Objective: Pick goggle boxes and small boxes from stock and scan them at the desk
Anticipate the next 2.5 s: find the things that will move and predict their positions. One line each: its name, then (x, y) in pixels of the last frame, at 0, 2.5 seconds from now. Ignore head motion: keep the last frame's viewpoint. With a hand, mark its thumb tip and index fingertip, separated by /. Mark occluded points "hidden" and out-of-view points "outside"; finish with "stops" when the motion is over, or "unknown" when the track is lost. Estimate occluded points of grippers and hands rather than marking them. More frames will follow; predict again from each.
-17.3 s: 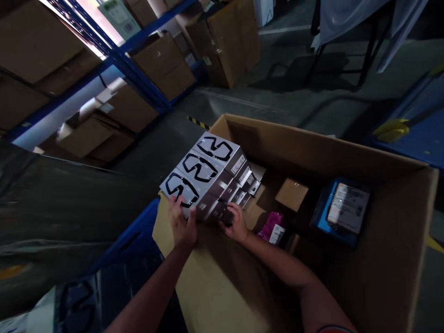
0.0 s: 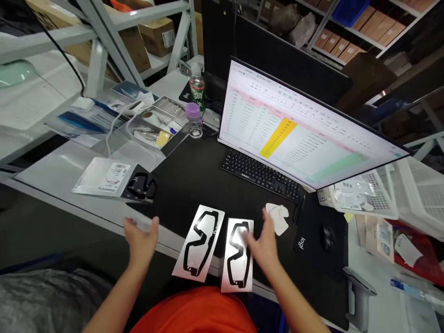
white goggle box with black goggle print: (200, 242) (218, 265)
left hand: (158, 215)/(132, 216) (216, 273)/(208, 246)

